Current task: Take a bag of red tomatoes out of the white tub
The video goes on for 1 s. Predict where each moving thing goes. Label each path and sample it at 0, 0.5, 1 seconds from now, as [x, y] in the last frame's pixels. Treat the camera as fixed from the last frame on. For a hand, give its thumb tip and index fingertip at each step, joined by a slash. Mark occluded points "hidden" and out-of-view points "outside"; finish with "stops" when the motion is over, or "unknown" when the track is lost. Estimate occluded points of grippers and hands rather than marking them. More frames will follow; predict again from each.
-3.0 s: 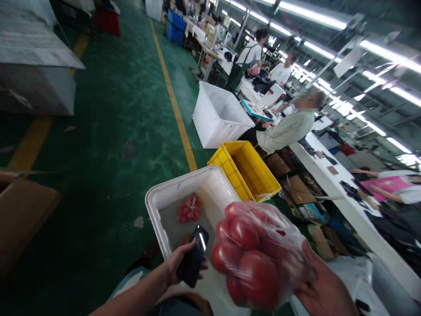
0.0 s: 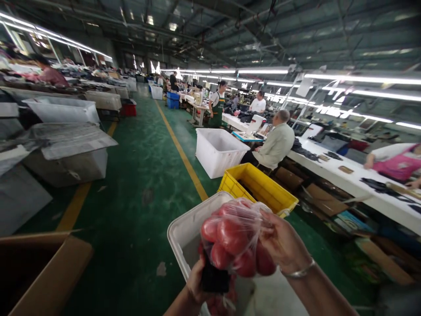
clear bag of red tomatoes: [237, 237] [250, 247] [249, 243]
black smartphone: [214, 272] [222, 269] [207, 256]
left hand: [205, 256]/[219, 254] [223, 254]/[233, 259] [211, 250]/[217, 251]
right hand: [258, 212]/[261, 208] [271, 225]/[277, 222] [274, 223]/[276, 220]

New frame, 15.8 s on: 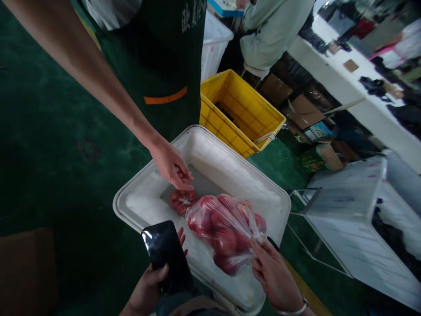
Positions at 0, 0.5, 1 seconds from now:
clear bag of red tomatoes: [225, 231] [221, 233] [220, 238]
right hand: [251, 240]/[253, 249] [232, 264]/[234, 276] [225, 287]/[226, 293]

